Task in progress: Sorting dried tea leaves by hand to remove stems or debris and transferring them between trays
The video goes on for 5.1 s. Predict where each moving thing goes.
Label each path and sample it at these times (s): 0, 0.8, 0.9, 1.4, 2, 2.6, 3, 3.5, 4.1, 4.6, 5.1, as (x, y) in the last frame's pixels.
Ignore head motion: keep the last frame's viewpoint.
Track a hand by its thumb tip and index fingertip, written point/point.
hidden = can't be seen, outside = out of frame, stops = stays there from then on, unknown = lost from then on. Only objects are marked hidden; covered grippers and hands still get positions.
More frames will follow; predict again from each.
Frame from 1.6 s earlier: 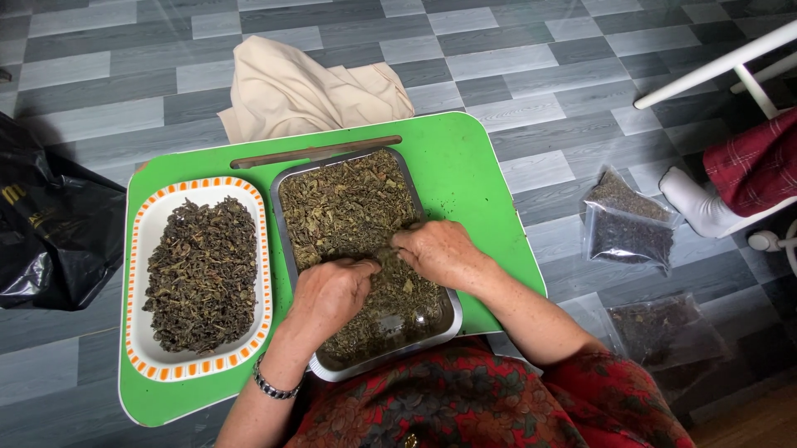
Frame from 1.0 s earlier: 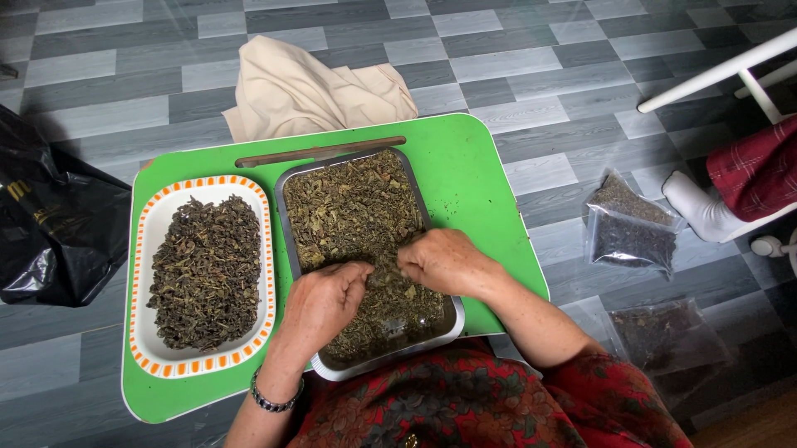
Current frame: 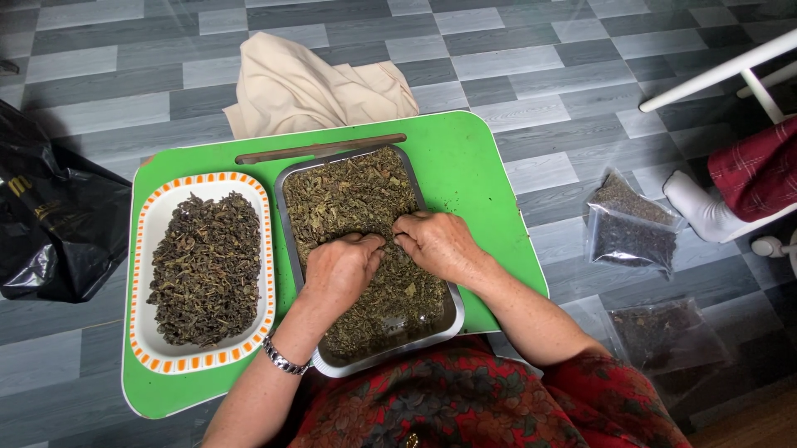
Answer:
left hand: (379, 254)/(382, 244) (331, 248)/(339, 239) (327, 250)/(335, 240) (342, 241)/(353, 243) (357, 245)/(363, 236) (366, 251)/(372, 245) (368, 254)/(374, 247) (371, 257)/(374, 250) (378, 262)/(382, 259) (386, 261)/(389, 265) (363, 252)/(370, 258)
right hand: (399, 238)/(396, 237) (397, 244)/(396, 245) (401, 243)/(396, 244) (388, 241)/(382, 239) (398, 259)/(377, 257) (400, 250)/(391, 251) (391, 274)/(392, 275) (395, 263)/(388, 263) (401, 239)/(396, 242) (415, 220)/(413, 215) (417, 224)/(410, 219)

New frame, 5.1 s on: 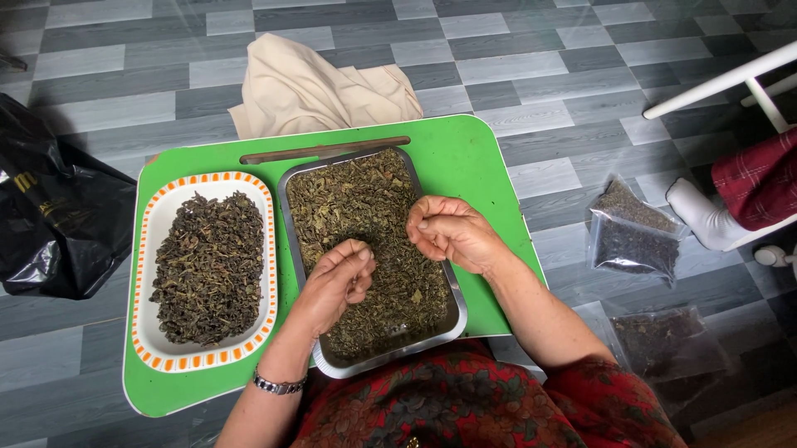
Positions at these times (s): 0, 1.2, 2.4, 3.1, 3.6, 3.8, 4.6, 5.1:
left hand: (365, 252)/(372, 259) (343, 257)/(348, 246) (351, 260)/(354, 250) (353, 262)/(356, 251) (355, 263)/(358, 252) (351, 261)/(352, 251) (319, 254)/(323, 250) (327, 253)/(331, 250)
right hand: (419, 226)/(413, 220) (394, 271)/(392, 269) (394, 265)/(384, 267) (385, 268)/(384, 272) (393, 247)/(388, 248) (379, 265)/(372, 267) (362, 262)/(359, 264) (383, 252)/(384, 260)

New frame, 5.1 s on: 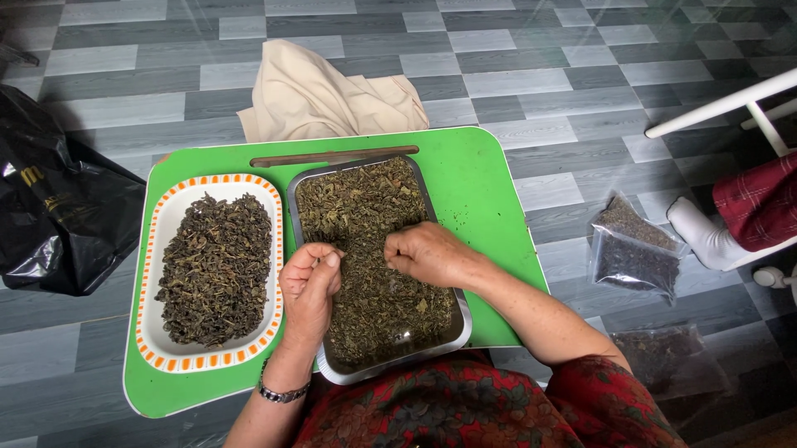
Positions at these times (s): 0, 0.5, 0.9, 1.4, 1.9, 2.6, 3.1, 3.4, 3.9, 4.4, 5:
left hand: (336, 256)/(340, 253) (341, 257)/(344, 255) (343, 259)/(346, 256) (345, 260)/(348, 258) (347, 260)/(351, 258) (344, 259)/(348, 256) (342, 254)/(350, 254) (359, 247)/(370, 244) (332, 265)/(341, 253) (332, 275)/(338, 265) (336, 274)/(343, 264)
right hand: (391, 257)/(392, 265) (388, 268)/(383, 267) (390, 253)/(386, 255) (391, 251)/(391, 256) (395, 245)/(388, 254) (378, 253)/(367, 257) (386, 246)/(381, 252) (387, 243)/(379, 243) (408, 214)/(399, 220) (421, 199)/(417, 209) (443, 267)/(434, 248)

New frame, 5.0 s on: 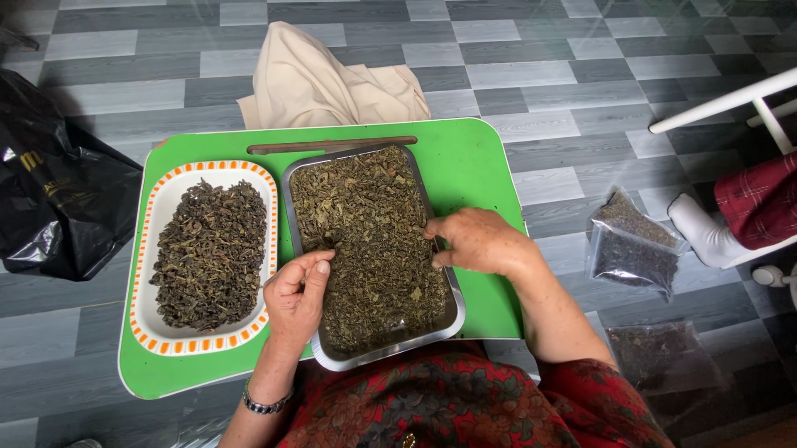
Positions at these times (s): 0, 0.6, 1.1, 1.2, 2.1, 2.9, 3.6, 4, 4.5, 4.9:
left hand: (325, 261)/(333, 251) (326, 262)/(331, 253) (328, 264)/(332, 254) (328, 264)/(332, 254) (304, 267)/(324, 256) (305, 267)/(327, 257) (305, 266)/(326, 258) (306, 265)/(327, 256) (232, 254)/(266, 242) (115, 274)/(143, 235)
right hand: (433, 257)/(426, 238) (405, 249)/(400, 241) (396, 221)/(382, 232) (394, 220)/(379, 232) (364, 246)/(358, 253) (360, 256)/(338, 257) (354, 234)/(350, 242) (348, 268)/(334, 269) (367, 215)/(353, 226) (243, 151)/(217, 178)

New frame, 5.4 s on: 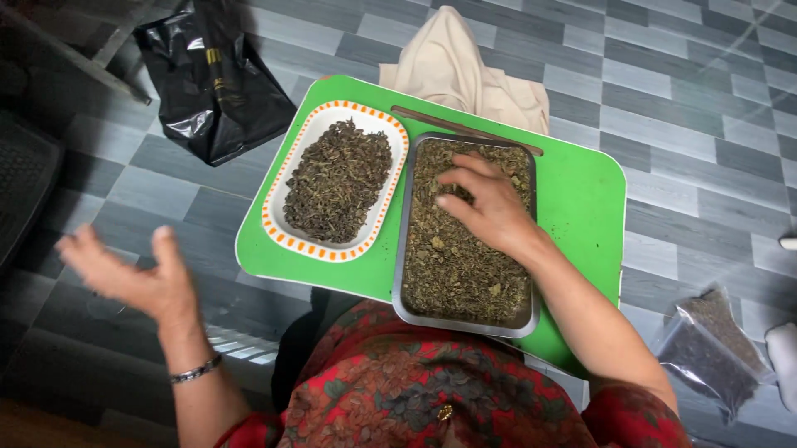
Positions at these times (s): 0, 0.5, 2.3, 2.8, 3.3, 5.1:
clear glass mug with handle: (155, 277) (155, 277) hidden hidden (202, 272) (458, 347)
left hand: (160, 229)/(83, 232) (161, 286)/(70, 329) unknown
right hand: (441, 200)/(436, 182) (492, 199)/(494, 188) (507, 226)/(510, 226) (535, 205)/(530, 206) (542, 203)/(544, 197) (530, 217)/(521, 217)

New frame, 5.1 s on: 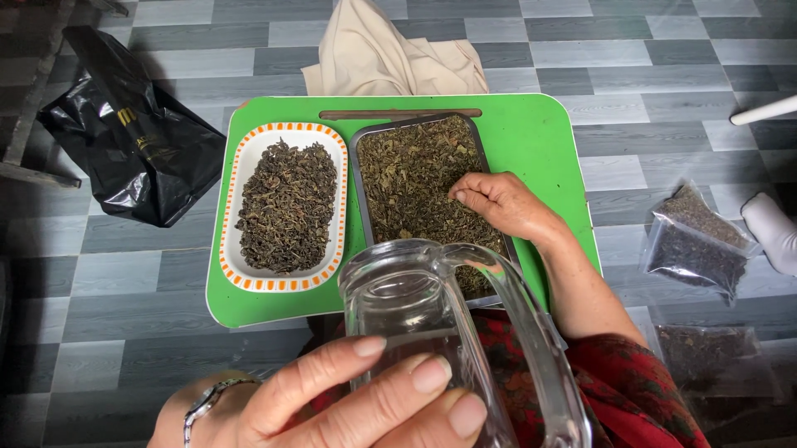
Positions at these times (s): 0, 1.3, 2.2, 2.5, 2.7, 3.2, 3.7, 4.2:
clear glass mug with handle: (430, 346) (412, 359) (156, 375) (129, 377) (149, 378) (144, 374) (161, 356) (174, 352)
left hand: (421, 409)/(465, 400) (393, 426)/(455, 429) unknown
right hand: (457, 197)/(450, 198) (423, 226)/(436, 223) (457, 184)/(454, 192) (445, 186)/(446, 199) (442, 191)/(434, 202) (428, 209)/(414, 208) (409, 206)/(401, 209) (387, 207)/(392, 204)

